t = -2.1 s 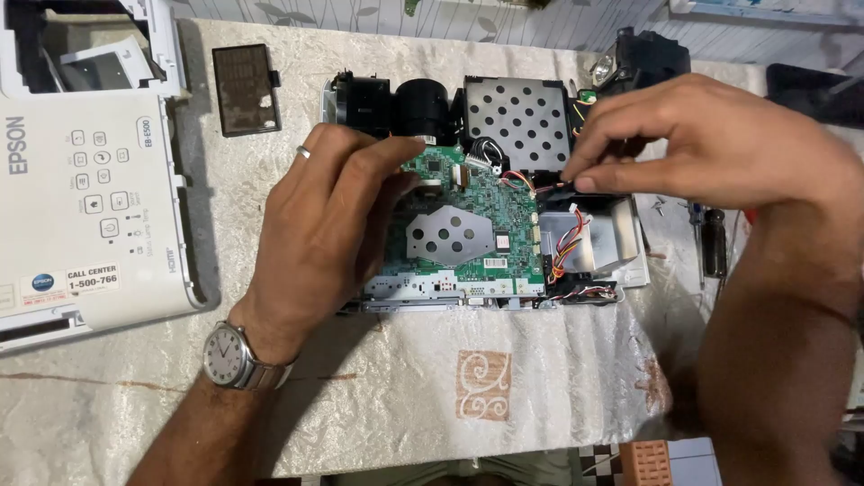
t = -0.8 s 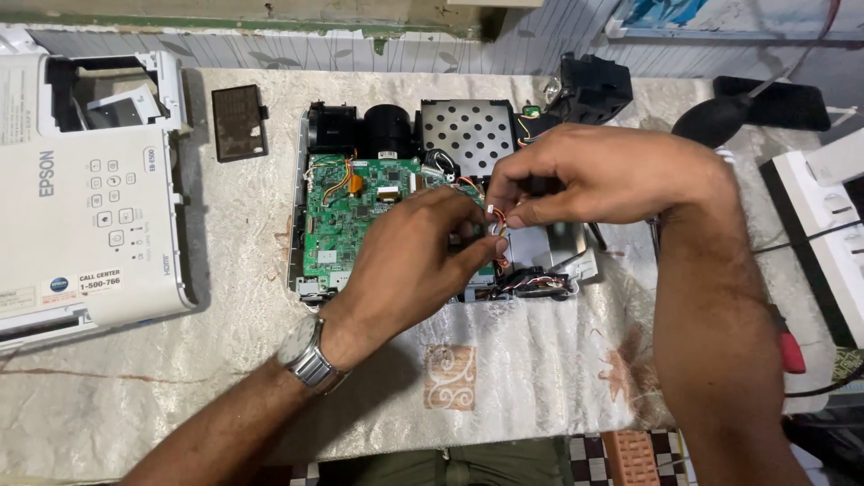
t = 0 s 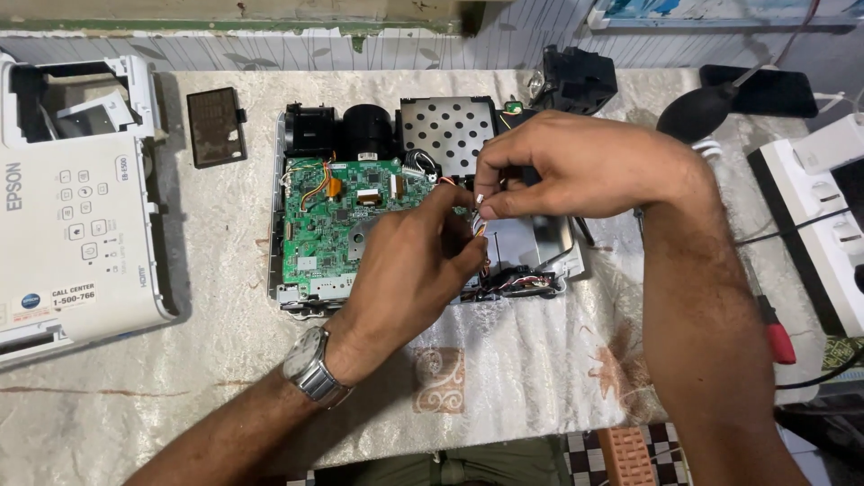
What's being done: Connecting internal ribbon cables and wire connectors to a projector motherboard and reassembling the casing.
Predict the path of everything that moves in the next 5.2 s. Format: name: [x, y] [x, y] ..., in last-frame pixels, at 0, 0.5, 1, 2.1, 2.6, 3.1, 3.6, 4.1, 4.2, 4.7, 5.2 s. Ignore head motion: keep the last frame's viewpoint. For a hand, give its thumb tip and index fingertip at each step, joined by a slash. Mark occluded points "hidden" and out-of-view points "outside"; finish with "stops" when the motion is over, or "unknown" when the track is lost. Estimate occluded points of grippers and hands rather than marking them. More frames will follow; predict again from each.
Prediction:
multicolored wire bundle with white connectors: [479, 227] [481, 230] [486, 228] [487, 239] [477, 240] [475, 235] [476, 239] stops
left hand: [483, 241]/[477, 213] [484, 241]/[476, 233] [489, 242]/[480, 235] [450, 238]/[489, 221] [444, 246]/[463, 229] [452, 234]/[460, 234] [467, 234]/[467, 232] [459, 243]/[456, 237] [453, 249]/[457, 242] [454, 299]/[468, 293] [475, 330]/[478, 268]
right hand: [486, 216]/[486, 212] [491, 229]/[486, 224] [507, 233]/[505, 225] [515, 221]/[508, 224] [499, 227]/[492, 228] [479, 238]/[490, 236] [480, 246]/[477, 237] [477, 231]/[461, 232] [480, 229]/[463, 229] stops

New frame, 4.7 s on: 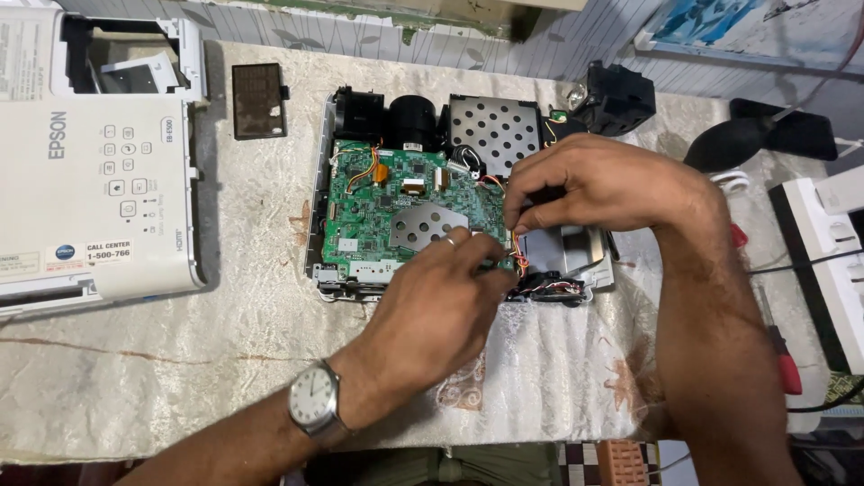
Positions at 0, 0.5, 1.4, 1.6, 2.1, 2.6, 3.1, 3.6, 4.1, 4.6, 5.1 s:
left hand: [495, 295]/[508, 291] [512, 329]/[521, 268] [528, 326]/[516, 286] [527, 329]/[517, 282] [527, 325]/[522, 271] [523, 334]/[519, 274] [521, 331]/[518, 275] [519, 306]/[515, 261] [516, 311]/[513, 270] [519, 308]/[516, 266] [520, 318]/[512, 273]
right hand: [519, 227]/[509, 230] [523, 226]/[510, 226] [518, 227]/[503, 232] [523, 225]/[508, 230] [523, 229]/[512, 225] [523, 231]/[511, 225] [521, 229]/[507, 226] [515, 227]/[508, 231] [527, 230]/[512, 227] [519, 234]/[509, 231] [534, 210]/[511, 209]

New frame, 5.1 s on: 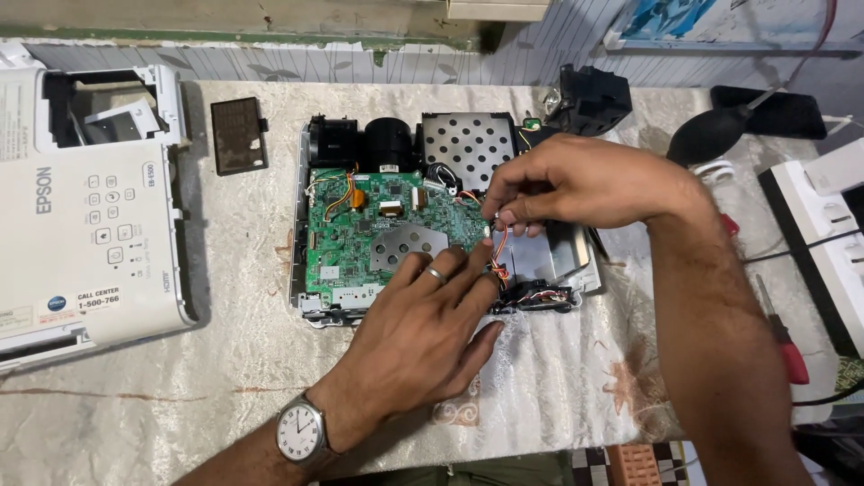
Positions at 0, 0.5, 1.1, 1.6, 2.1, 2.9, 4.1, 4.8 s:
left hand: [501, 331]/[490, 287] [488, 319]/[480, 277] [454, 286]/[463, 254] [456, 271]/[463, 248] [454, 252]/[489, 227] [476, 238]/[491, 219] [477, 233]/[480, 232] [476, 233]/[480, 230]
right hand: [508, 220]/[487, 220] [499, 224]/[481, 227] [513, 233]/[483, 226] [496, 229]/[480, 233] [494, 229]/[485, 227] [496, 225]/[484, 224] [496, 224]/[505, 225] [492, 223]/[504, 225]

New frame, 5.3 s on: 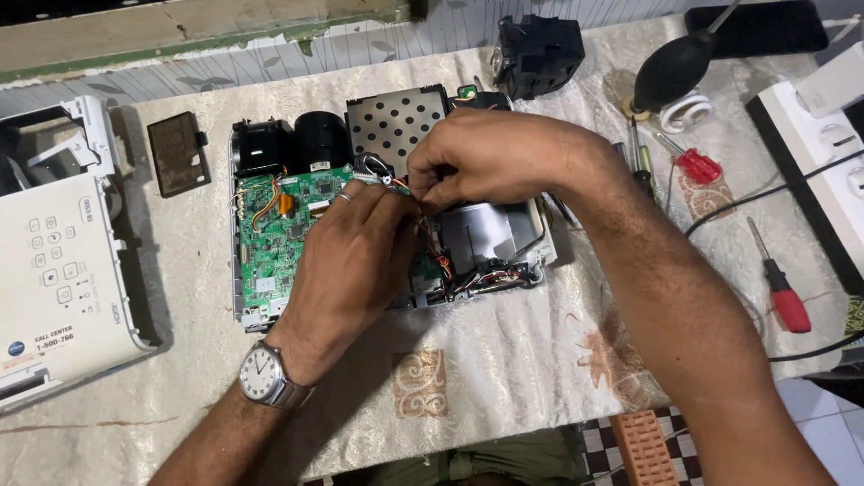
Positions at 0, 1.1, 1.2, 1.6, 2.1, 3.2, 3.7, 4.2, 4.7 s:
left hand: [411, 221]/[412, 217] [413, 220]/[421, 214] [413, 220]/[426, 214] [417, 223]/[423, 210] [412, 226]/[425, 220] [416, 238]/[423, 218] [417, 234]/[425, 197] [411, 262]/[422, 256] [420, 293]/[429, 262]
right hand: [425, 207]/[432, 209] [435, 207]/[440, 204] [435, 202]/[443, 200] [436, 202]/[429, 199] [429, 193]/[434, 198] [451, 258]/[442, 232] [430, 243]/[424, 237] [456, 227]/[454, 219] [442, 230]/[430, 233]

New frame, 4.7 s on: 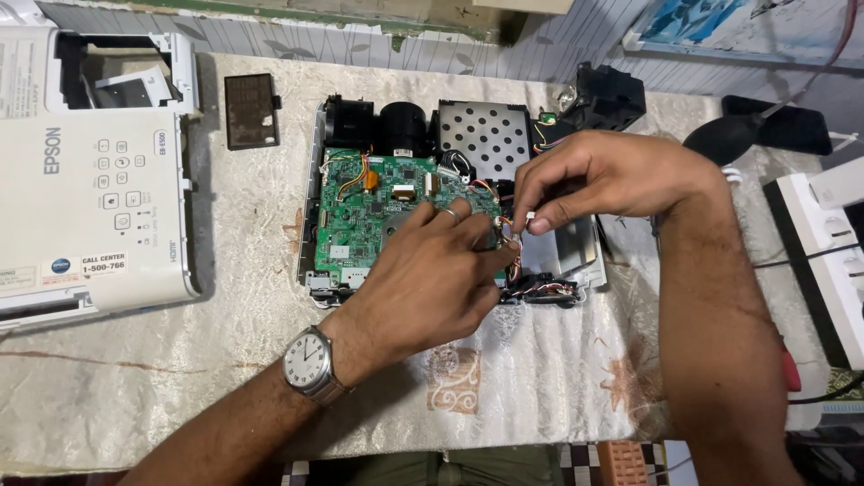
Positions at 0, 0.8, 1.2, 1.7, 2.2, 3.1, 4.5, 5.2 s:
left hand: [496, 287]/[503, 261] [481, 271]/[509, 257] [459, 239]/[482, 227] [490, 248]/[481, 239] [494, 232]/[480, 231] [500, 233]/[484, 230] [488, 239]/[486, 231] [481, 254]/[483, 261]
right hand: [537, 232]/[517, 233] [515, 237]/[497, 232] [509, 240]/[499, 237] [504, 245]/[494, 243] [511, 245]/[494, 239] [516, 243]/[506, 240] [520, 241]/[516, 244] [519, 244]/[524, 250]

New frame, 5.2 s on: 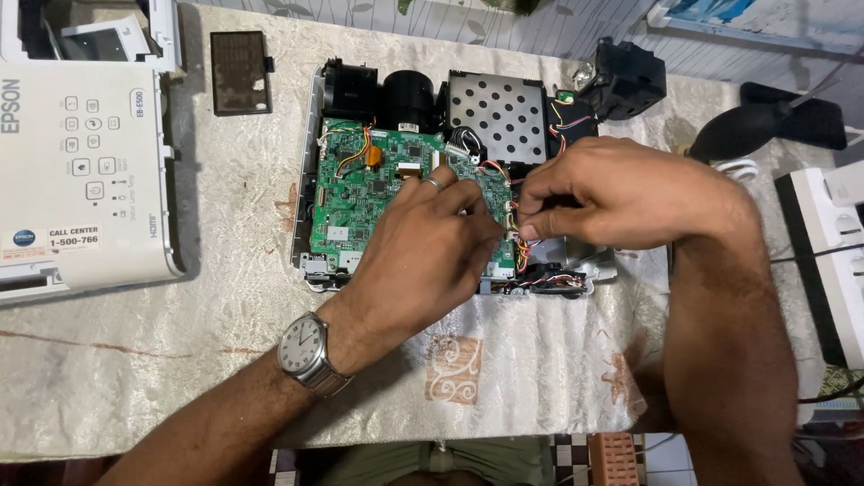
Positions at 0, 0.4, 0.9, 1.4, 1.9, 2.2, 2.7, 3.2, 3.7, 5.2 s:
left hand: [489, 243]/[490, 250] [490, 244]/[487, 253] [492, 245]/[489, 252] [494, 245]/[494, 250] [492, 241]/[497, 239] [490, 238]/[500, 233] [462, 179]/[454, 180] [337, 81]/[334, 78] [403, 186]/[408, 152] [381, 152]/[399, 136]
right hand: [529, 233]/[533, 239] [529, 234]/[543, 245] [525, 232]/[545, 244] [521, 233]/[546, 240] [519, 234]/[534, 248] [513, 236]/[534, 248] [524, 203]/[523, 210] [512, 167]/[523, 178] [449, 178]/[443, 154] [434, 163]/[436, 159]

